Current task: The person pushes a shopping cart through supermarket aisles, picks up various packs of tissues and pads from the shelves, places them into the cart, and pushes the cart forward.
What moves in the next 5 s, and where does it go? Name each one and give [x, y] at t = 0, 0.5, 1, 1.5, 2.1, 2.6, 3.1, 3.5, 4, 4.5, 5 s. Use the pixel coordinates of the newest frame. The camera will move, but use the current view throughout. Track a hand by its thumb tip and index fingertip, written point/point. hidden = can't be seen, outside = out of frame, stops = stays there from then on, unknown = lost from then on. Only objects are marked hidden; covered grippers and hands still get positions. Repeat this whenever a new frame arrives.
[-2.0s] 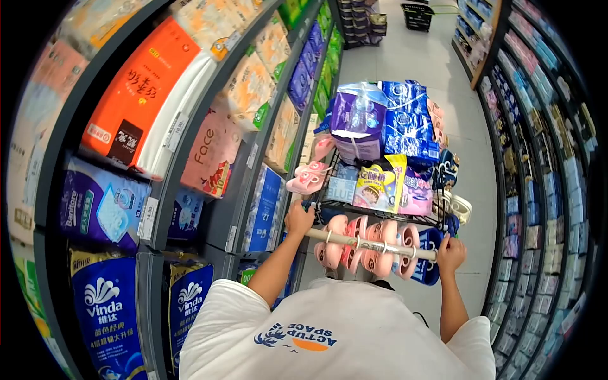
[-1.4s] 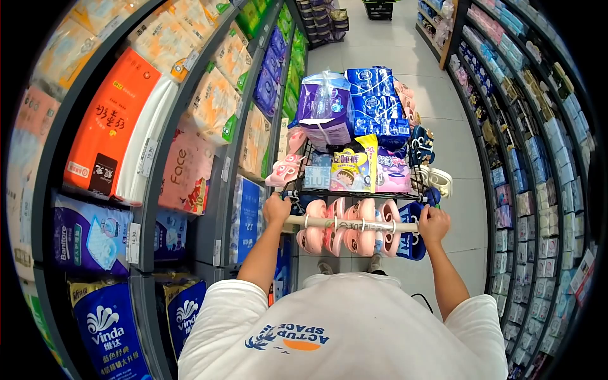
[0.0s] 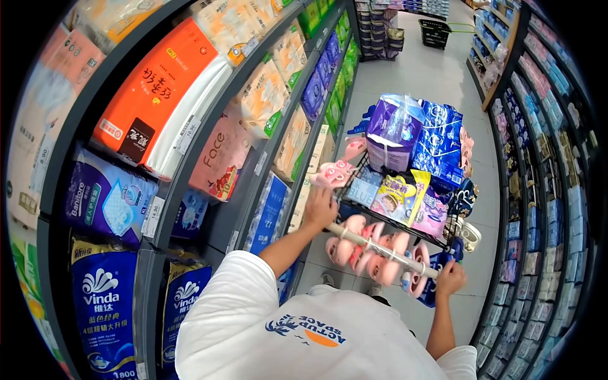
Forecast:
black wire shopping cart: [401, 190] [417, 185] [425, 173] [428, 161] [421, 138] [413, 115] [415, 101] [417, 94] [408, 94] [394, 91] [394, 91]
left hand: [333, 200]/[330, 189] [360, 220]/[358, 217] [367, 214]/[358, 204] [349, 179]/[342, 172] [336, 145]/[329, 144] [330, 118]/[325, 118] [334, 101]/[330, 102] [337, 98]/[332, 98] [339, 98]/[334, 99] [304, 122]/[292, 123] [254, 114]/[230, 121]
right hand: [453, 259]/[450, 268] [393, 245]/[396, 249] [403, 281]/[403, 280] [453, 312]/[450, 315] [459, 194]/[459, 193] [455, 168]/[452, 169] [449, 147]/[450, 155] [450, 141]/[452, 148] [448, 143]/[450, 146] [438, 111]/[444, 111] [297, 84]/[295, 73]

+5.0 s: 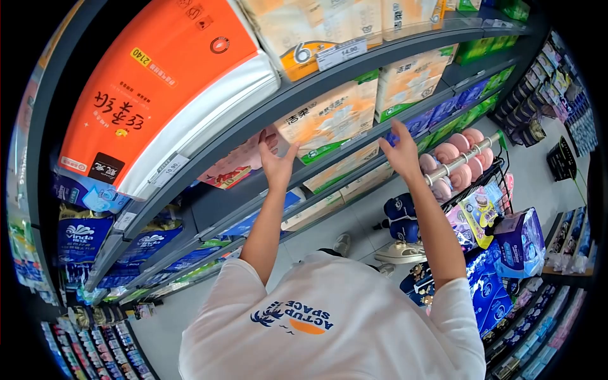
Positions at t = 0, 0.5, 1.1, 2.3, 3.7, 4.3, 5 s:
peach tissue pack with green trim: [331, 116] [329, 120] [332, 119] [471, 199] [509, 325] [512, 317] [510, 304]
left hand: [298, 144]/[266, 130] [302, 141]/[284, 121] [306, 164]/[283, 140] [393, 214]/[394, 152] [516, 304]/[513, 292] [505, 302]/[517, 291] [462, 253]/[466, 250]
right hand: [384, 140]/[396, 120] [359, 100]/[365, 87] [368, 115]/[375, 101] [469, 219]/[469, 204] [476, 341]/[475, 333] [469, 328]/[466, 326] [442, 308]/[437, 305]

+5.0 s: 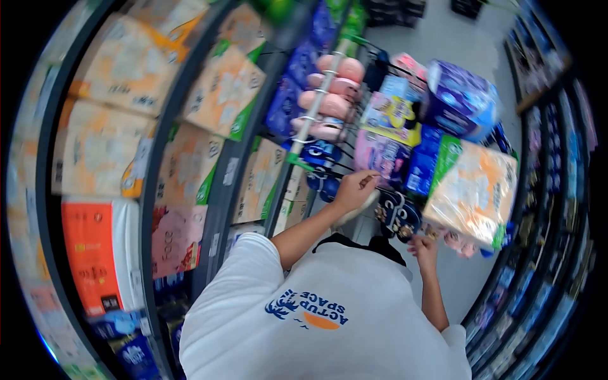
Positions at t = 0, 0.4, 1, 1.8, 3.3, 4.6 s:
peach tissue pack with orange trim: [103, 150] [103, 150] [103, 150] [94, 147] hidden [382, 147]
left hand: [374, 181]/[378, 175] [268, 187]/[272, 200] [122, 228]/[120, 223] [99, 184]/[89, 194] unknown
right hand: [416, 237]/[411, 237] [353, 208]/[351, 209] [152, 163]/[145, 133] [101, 142]/[99, 130] unknown

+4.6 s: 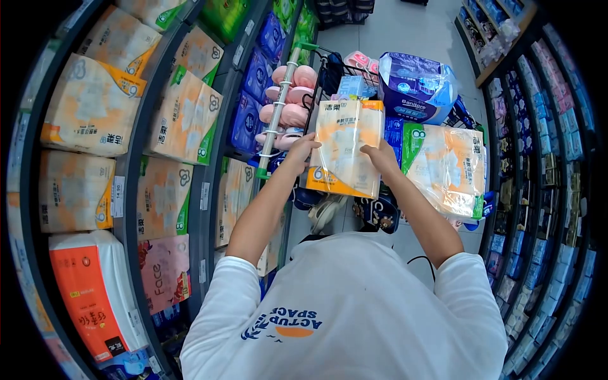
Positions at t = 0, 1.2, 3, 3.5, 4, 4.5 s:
peach tissue pack with orange trim: [93, 106] [93, 106] [249, 13] [414, 135] [411, 161] [411, 170]
left hand: [321, 143]/[322, 133] [96, 157]/[78, 150] [227, 73]/[180, 20] [392, 162]/[393, 143] [411, 168]/[407, 161] [326, 145]/[323, 135]
right hand: [364, 148]/[369, 140] [183, 105]/[186, 84] outside [443, 159]/[464, 149] [446, 184]/[457, 174] [443, 173]/[448, 162]

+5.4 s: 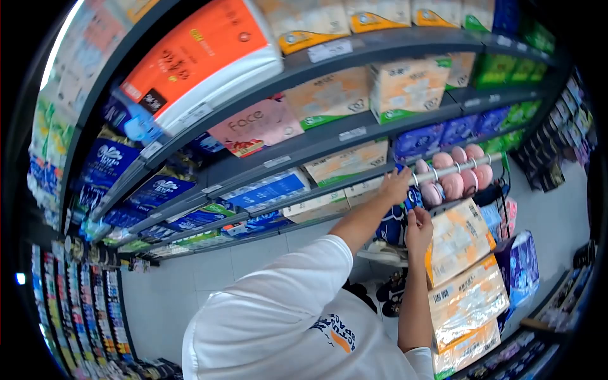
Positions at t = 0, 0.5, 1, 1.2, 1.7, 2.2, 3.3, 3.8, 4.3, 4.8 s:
black wire shopping cart: [465, 247] [456, 243] [437, 263] [420, 271] [390, 275] [376, 286] [375, 296] [377, 303] [384, 319] [393, 337]
left hand: [406, 189]/[408, 170] [378, 223]/[380, 194] [339, 256]/[344, 228] [320, 262]/[323, 247] [282, 284]/[286, 268] [263, 307]/[265, 295] [290, 276]/[296, 266] [300, 293]/[302, 285] [295, 332]/[299, 324] [292, 374]/[295, 369]
right hand: [413, 211]/[415, 210] [378, 195]/[382, 211] [335, 227]/[345, 239] [317, 241]/[321, 248] [277, 262]/[281, 264] [249, 294]/[258, 298] [264, 339]/[269, 341] [277, 361]/[282, 362] outside outside

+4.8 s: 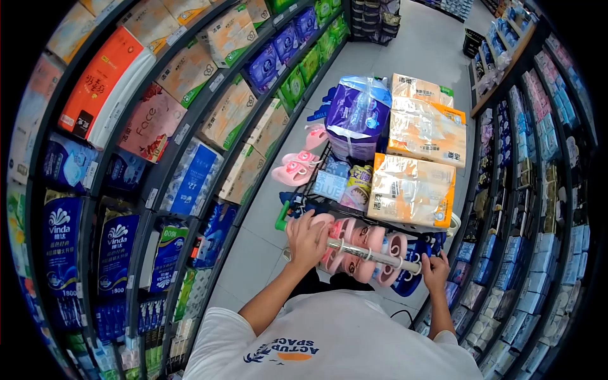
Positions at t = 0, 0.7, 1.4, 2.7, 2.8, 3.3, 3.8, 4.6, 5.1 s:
black wire shopping cart: [380, 180] [387, 176] [384, 173] [402, 97] [403, 95] [409, 84] [414, 93] [425, 84] [430, 89]
left hand: [327, 231]/[322, 223] [340, 217]/[334, 224] [329, 184]/[326, 189] [349, 116]/[342, 122] [353, 116]/[345, 122] [377, 120]/[371, 129] [395, 130]/[394, 142] [431, 128]/[431, 137] [457, 127]/[459, 131]
right hand: [425, 256]/[427, 265] [453, 242]/[450, 256] [434, 231]/[432, 239] [447, 156]/[445, 166] [451, 152]/[449, 163] [464, 129]/[465, 138] [469, 117]/[472, 126] [462, 84]/[464, 89] [449, 68]/[450, 72]

